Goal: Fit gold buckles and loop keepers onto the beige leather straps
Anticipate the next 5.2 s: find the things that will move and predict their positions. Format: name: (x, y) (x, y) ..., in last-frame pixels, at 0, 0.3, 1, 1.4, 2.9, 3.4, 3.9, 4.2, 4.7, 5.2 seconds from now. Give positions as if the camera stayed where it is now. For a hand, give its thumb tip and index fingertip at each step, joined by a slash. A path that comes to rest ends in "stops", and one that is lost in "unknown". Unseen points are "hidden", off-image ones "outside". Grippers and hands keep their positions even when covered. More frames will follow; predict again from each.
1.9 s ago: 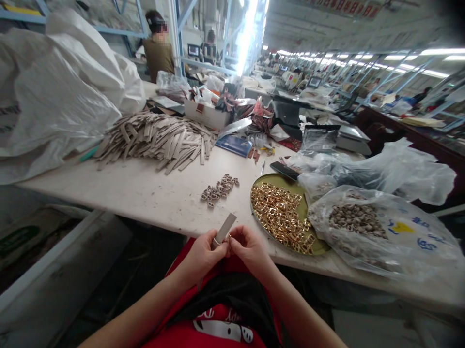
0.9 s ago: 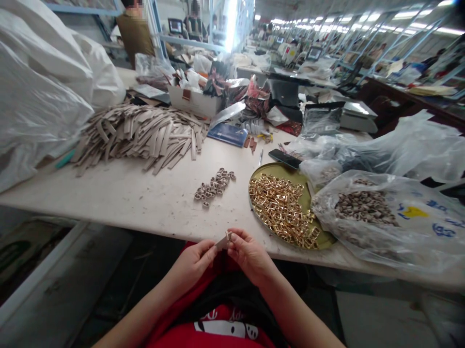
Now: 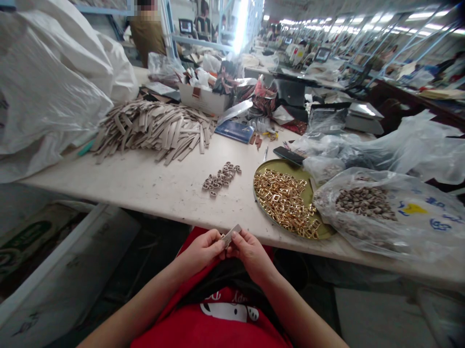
beige leather strap: (228, 239) (232, 235) (231, 213) (229, 217) hidden hidden (243, 224) (252, 219) (231, 213) (230, 220)
beige loop keeper: (231, 242) (227, 235) hidden hidden (235, 205) stops
beige loop keeper: hidden hidden hidden hidden hidden hidden (333, 199) (267, 214) (239, 215) hidden
left hand: (228, 242)/(223, 249) (229, 239)/(222, 248) (234, 212)/(233, 220) (231, 217)/(227, 225) unknown
right hand: (231, 233)/(229, 240) (230, 237)/(231, 241) (271, 185)/(270, 187) (274, 193)/(274, 194) (342, 197)/(336, 195) (337, 197)/(339, 198) (333, 199)/(325, 200) (267, 214)/(263, 213) (239, 213)/(235, 213) (238, 222)/(234, 226)

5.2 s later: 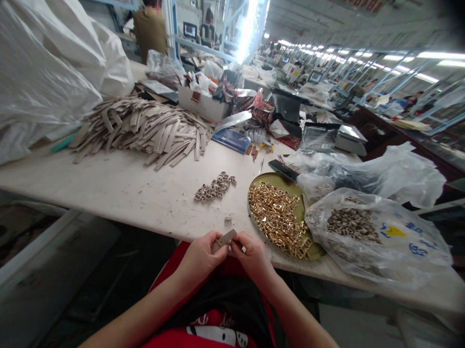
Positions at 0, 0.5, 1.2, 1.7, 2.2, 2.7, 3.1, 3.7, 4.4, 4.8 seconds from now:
beige leather strap: (224, 240) (227, 241) (228, 242) (226, 253) (224, 255) (223, 258) (223, 257) (222, 254) (222, 257) (221, 253)
left hand: (227, 246)/(228, 247) (231, 249)/(230, 250) (227, 242)/(225, 254) (227, 254)/(222, 267) (227, 258)/(222, 271) (227, 262)/(227, 274) (225, 259)/(221, 273) (224, 253)/(222, 266) (224, 258)/(225, 270) (222, 255)/(223, 265)
right hand: (231, 242)/(228, 246) (231, 246)/(229, 248) (232, 247)/(232, 246) (236, 246)/(234, 250) (233, 253)/(234, 255) (230, 255)/(229, 257) (230, 254)/(231, 260) (235, 256)/(234, 259) (229, 264)/(228, 254) (230, 254)/(231, 253)

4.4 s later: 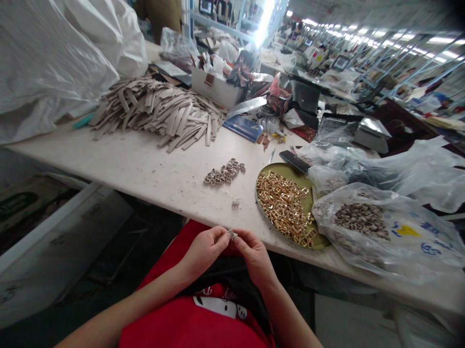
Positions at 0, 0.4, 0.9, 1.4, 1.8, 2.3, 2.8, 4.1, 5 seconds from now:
beige leather strap: (228, 233) (227, 230) (225, 230) (229, 241) (230, 242) (231, 242) (234, 246) (239, 242) (240, 231)
beige loop keeper: (233, 235) (233, 230) (231, 232) (232, 241) (233, 242) (233, 243) (237, 248) (243, 242) (243, 229)
left hand: (230, 234)/(230, 245) (228, 231)/(229, 241) (227, 231)/(229, 239) (230, 245)/(226, 254) (231, 246)/(227, 256) (232, 245)/(230, 255) (235, 249)/(233, 259) (240, 246)/(241, 250) (242, 235)/(244, 241)
right hand: (235, 240)/(233, 232) (236, 232)/(236, 232) (233, 233)/(232, 235) (233, 241)/(234, 243) (235, 243)/(233, 239) (233, 243)/(232, 243) (239, 248)/(236, 246) (246, 240)/(237, 235) (244, 229)/(236, 226)

